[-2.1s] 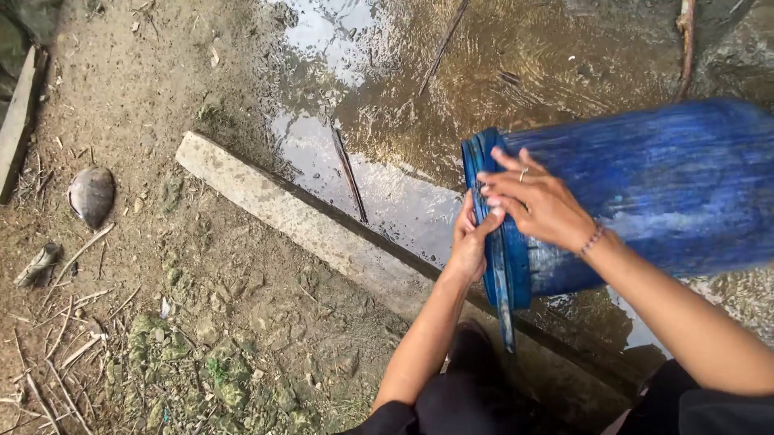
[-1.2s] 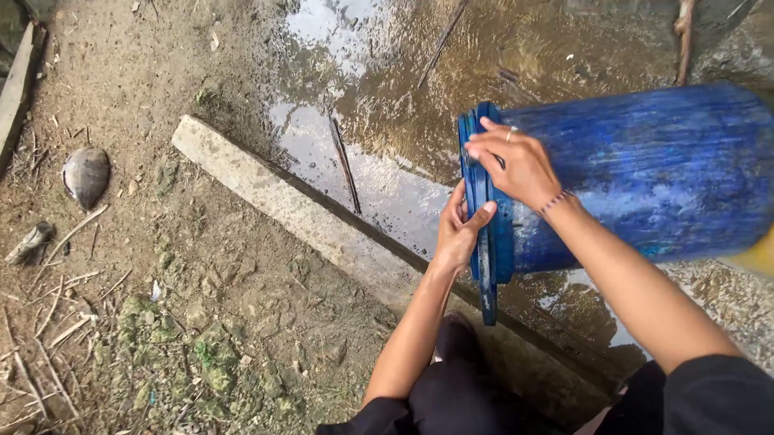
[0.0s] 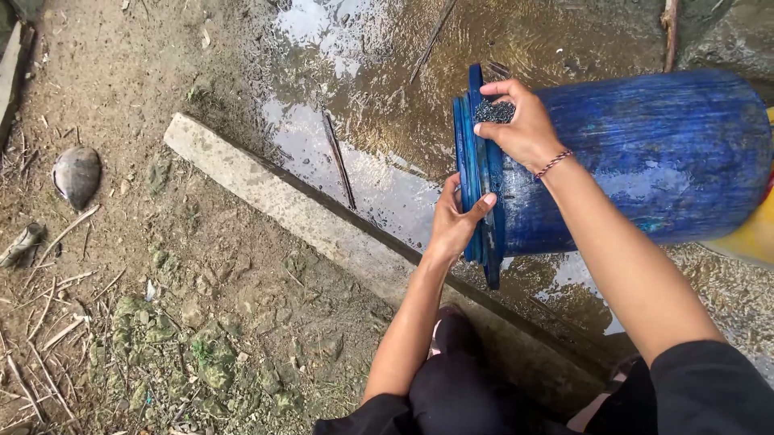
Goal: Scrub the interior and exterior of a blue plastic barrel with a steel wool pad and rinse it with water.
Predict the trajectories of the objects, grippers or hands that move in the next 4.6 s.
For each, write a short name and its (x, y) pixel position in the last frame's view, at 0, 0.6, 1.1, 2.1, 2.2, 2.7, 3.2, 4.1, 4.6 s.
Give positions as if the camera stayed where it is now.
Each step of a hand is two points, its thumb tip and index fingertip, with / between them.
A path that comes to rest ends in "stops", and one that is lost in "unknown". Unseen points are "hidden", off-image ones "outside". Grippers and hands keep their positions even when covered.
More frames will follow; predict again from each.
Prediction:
steel wool pad: (493, 112) (486, 137) (491, 188) (495, 67) (495, 68) (486, 71) (510, 177) (513, 143) (492, 88)
left hand: (493, 195)/(474, 174) (488, 196)/(475, 178) (483, 190)/(469, 172) (489, 202)/(470, 175) (495, 207)/(472, 172) (493, 195)/(479, 177) (489, 189)/(475, 175) (485, 176)/(475, 174) (486, 174)/(469, 171)
right hand: (478, 128)/(483, 91) (469, 134)/(462, 130) (474, 176)/(466, 176) (482, 72)/(485, 55) (486, 75)/(490, 57) (476, 79)/(477, 63) (486, 180)/(492, 166) (495, 138)/(504, 134) (475, 96)/(489, 73)

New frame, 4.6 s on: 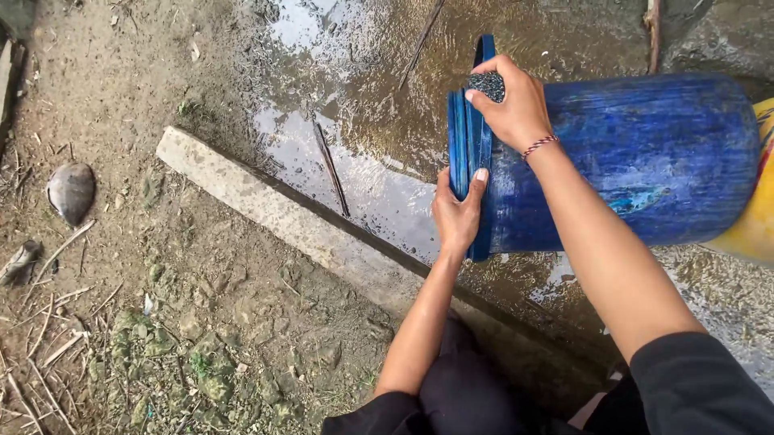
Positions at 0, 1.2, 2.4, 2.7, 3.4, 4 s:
blue plastic barrel: (602, 166) (605, 149) (596, 182) (598, 185) (589, 167) (602, 169)
steel wool pad: (485, 86) (500, 165) (479, 151) (496, 185) (488, 197) (500, 154)
left hand: (483, 172)/(465, 169) (491, 177)/(469, 150) (493, 215)/(470, 193) (474, 191)/(470, 179) (452, 128)/(460, 144) (446, 173)/(418, 159)
right hand: (469, 95)/(481, 71) (477, 168)/(484, 161) (455, 157)/(469, 157) (477, 189)/(480, 184) (466, 205)/(470, 196) (482, 153)/(489, 138)

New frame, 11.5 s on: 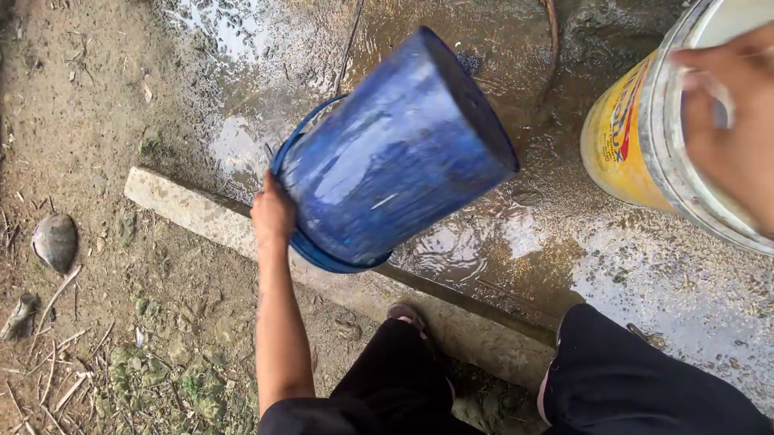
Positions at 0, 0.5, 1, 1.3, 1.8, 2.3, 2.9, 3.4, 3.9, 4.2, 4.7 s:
blue plastic barrel: (389, 157) (344, 150) (360, 137) (378, 118) (399, 122) (421, 148) (424, 149) (436, 148) (435, 144) (436, 145) (445, 143)
steel wool pad: (467, 63) (467, 63) (511, 66) (539, 68) (396, 130) (342, 214) (401, 145) (372, 157) (348, 166) (441, 81) (324, 165)
left hand: (277, 184)/(264, 166) (249, 207)/(244, 196) (251, 212)/(245, 200) (269, 185)/(256, 187) (326, 172)/(288, 189) (329, 153)/(288, 173) (334, 168)/(299, 175) (325, 176)/(328, 185) (330, 190)/(334, 193) (335, 192)/(338, 193) (333, 176)/(339, 186)
right hand: (655, 93)/(640, 76) (487, 126)/(484, 111) (480, 79)/(483, 67) (557, 78)/(565, 73) (443, 128)/(432, 102) (370, 223)/(365, 194) (433, 126)/(435, 127) (397, 138)/(407, 137) (365, 124)/(378, 123) (457, 54)/(469, 53) (350, 158)/(353, 153)

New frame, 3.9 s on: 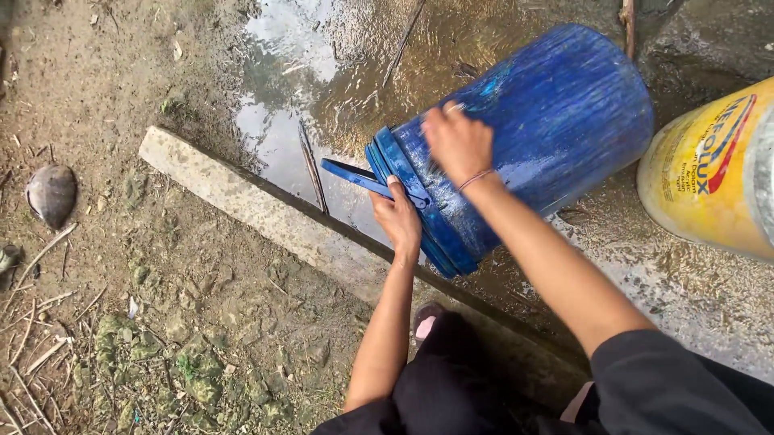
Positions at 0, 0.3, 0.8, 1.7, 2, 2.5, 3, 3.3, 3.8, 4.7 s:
blue plastic barrel: (513, 143) (518, 144) (522, 142) (504, 135) (497, 134) (498, 134) (487, 140) (478, 147) (478, 147) (491, 148)
steel wool pad: (433, 151) (549, 75) (418, 145) (501, 150) (546, 102) (592, 53) (446, 146) (574, 64) (599, 85) (563, 113)
left hand: (390, 174)/(390, 178) (396, 177)/(396, 179) (393, 160)/(394, 171) (373, 134)/(377, 152) (366, 131)/(371, 150) (354, 132)/(368, 150) (380, 179)/(383, 181) (373, 180)/(377, 184) (377, 174)/(376, 177) (377, 183)/(369, 182)
right hand: (440, 110)/(453, 110) (553, 50)/(565, 51) (423, 143)/(426, 138) (508, 147)/(515, 151) (535, 113)/(546, 93) (582, 55)/(594, 46) (444, 146)/(453, 134) (552, 70)/(566, 62) (585, 90)/(592, 86) (545, 121)/(559, 108)

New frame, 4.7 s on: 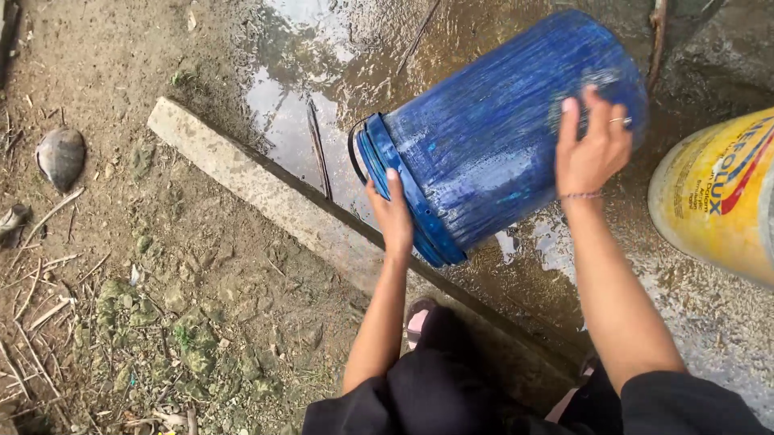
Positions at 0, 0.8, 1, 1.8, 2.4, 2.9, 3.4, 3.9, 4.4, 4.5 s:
blue plastic barrel: (502, 135) (489, 122) (493, 113) (490, 112) (543, 158) (554, 197) (552, 176) (539, 153) (540, 138) (548, 125)
steel wool pad: (583, 99) (462, 182) (578, 96) (542, 66) (569, 59) (472, 160) (473, 150) (471, 152) (634, 129) (585, 107)
left hand: (382, 165)/(374, 164) (396, 138)/(375, 132) (397, 126)/(377, 122) (392, 125)/(376, 123) (407, 121)/(412, 126) (416, 160)/(415, 152) (420, 108)/(425, 113) (410, 87)/(415, 101) (407, 141)/(406, 132) (411, 155)/(411, 144)
right hand: (561, 108)/(576, 95) (459, 185)/(472, 166) (564, 114)/(573, 104) (528, 82)/(532, 73) (570, 48)/(591, 43) (464, 169)/(478, 161) (489, 150)/(499, 146) (484, 153)/(492, 145) (621, 127)/(657, 114) (559, 117)/(594, 95)

